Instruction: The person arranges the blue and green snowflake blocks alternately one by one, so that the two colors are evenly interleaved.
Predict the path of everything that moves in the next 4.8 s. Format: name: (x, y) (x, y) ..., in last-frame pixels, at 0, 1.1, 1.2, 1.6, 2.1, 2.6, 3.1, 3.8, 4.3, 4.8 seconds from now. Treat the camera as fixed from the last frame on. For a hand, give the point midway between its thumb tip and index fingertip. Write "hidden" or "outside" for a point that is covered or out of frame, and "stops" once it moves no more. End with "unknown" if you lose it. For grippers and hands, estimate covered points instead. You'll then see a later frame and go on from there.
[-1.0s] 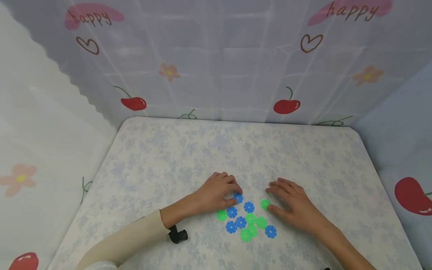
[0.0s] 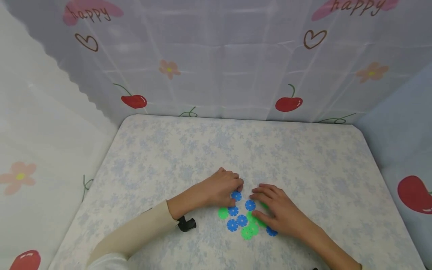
blue snowflake block: (236, 196) (229, 190) (225, 186) (208, 168) (199, 156) stops
green snowflake block: (265, 204) (265, 204) (265, 204) (265, 204) (265, 204) (265, 204) (266, 202) (266, 199) (265, 198) (262, 190)
left hand: (238, 198) (228, 190) (226, 186) (209, 168) (200, 157) (198, 156) (202, 155) stops
right hand: (253, 205) (263, 202) (263, 202) (268, 203) (269, 204) (270, 204) (270, 203) (270, 201) (270, 200) (267, 192)

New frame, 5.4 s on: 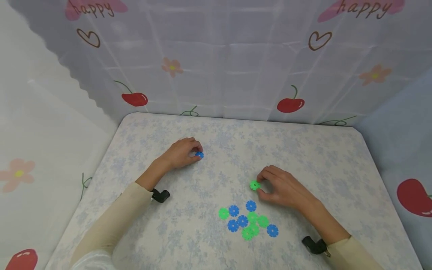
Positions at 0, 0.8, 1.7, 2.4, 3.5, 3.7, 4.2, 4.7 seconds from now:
green snowflake block: (254, 185) (241, 175) (225, 165) (216, 160) (207, 157) stops
right hand: (260, 187) (246, 177) (230, 166) (221, 160) (212, 158) stops

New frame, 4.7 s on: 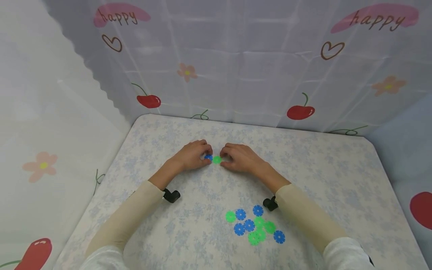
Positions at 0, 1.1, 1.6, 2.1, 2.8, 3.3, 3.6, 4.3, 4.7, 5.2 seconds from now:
blue snowflake block: (258, 211) (258, 211) (259, 210) (258, 207) (259, 206) (261, 201) (261, 198) (261, 193) (261, 189) (254, 183)
right hand: (223, 161) (251, 194) (261, 211) (259, 209) (261, 207) (263, 203) (263, 200) (263, 196) (263, 192) (255, 185)

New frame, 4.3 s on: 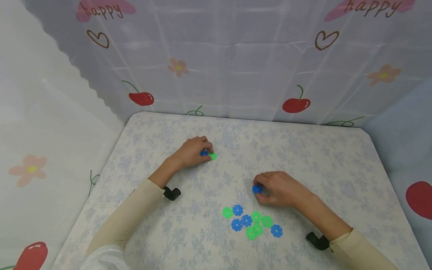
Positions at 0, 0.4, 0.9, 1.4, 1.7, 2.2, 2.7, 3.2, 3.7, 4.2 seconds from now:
blue snowflake block: (257, 189) (257, 185) (250, 178) (240, 172) (237, 169) (231, 162) (226, 159) (221, 157) stops
right hand: (259, 192) (258, 188) (251, 181) (241, 174) (239, 171) (234, 163) (229, 158) (224, 158) (221, 159) (227, 155)

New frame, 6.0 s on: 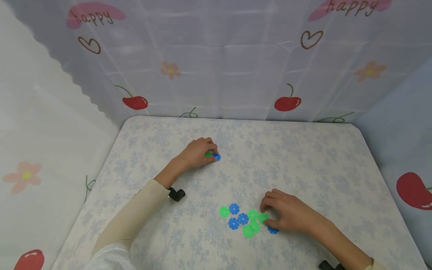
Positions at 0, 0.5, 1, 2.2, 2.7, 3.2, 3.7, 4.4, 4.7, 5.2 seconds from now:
green snowflake block: (263, 218) (262, 219) (260, 204) (251, 182) (246, 175) (243, 173) (239, 167) (230, 160) (227, 159) (225, 158)
right hand: (265, 219) (264, 218) (265, 201) (255, 179) (250, 173) (246, 170) (243, 165) (234, 156) (231, 155) (229, 154)

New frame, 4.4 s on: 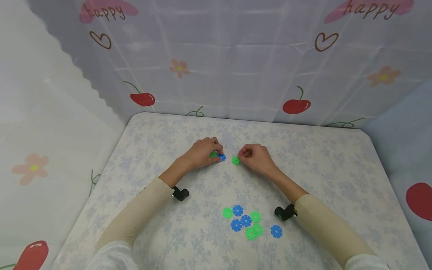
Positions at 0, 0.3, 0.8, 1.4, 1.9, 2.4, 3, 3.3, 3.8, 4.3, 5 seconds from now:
blue snowflake block: (238, 210) (238, 210) (238, 210) (238, 210) (238, 210) (238, 210) (238, 210) (238, 210) (239, 209) (240, 207) (243, 200)
left hand: (224, 160) (223, 159) (223, 160) (224, 160) (225, 159) (233, 159) stops
right hand: (240, 157) (237, 156) (235, 155) (234, 160) (234, 161) (243, 170) (246, 194) (243, 203) (240, 209) (241, 208) (247, 196)

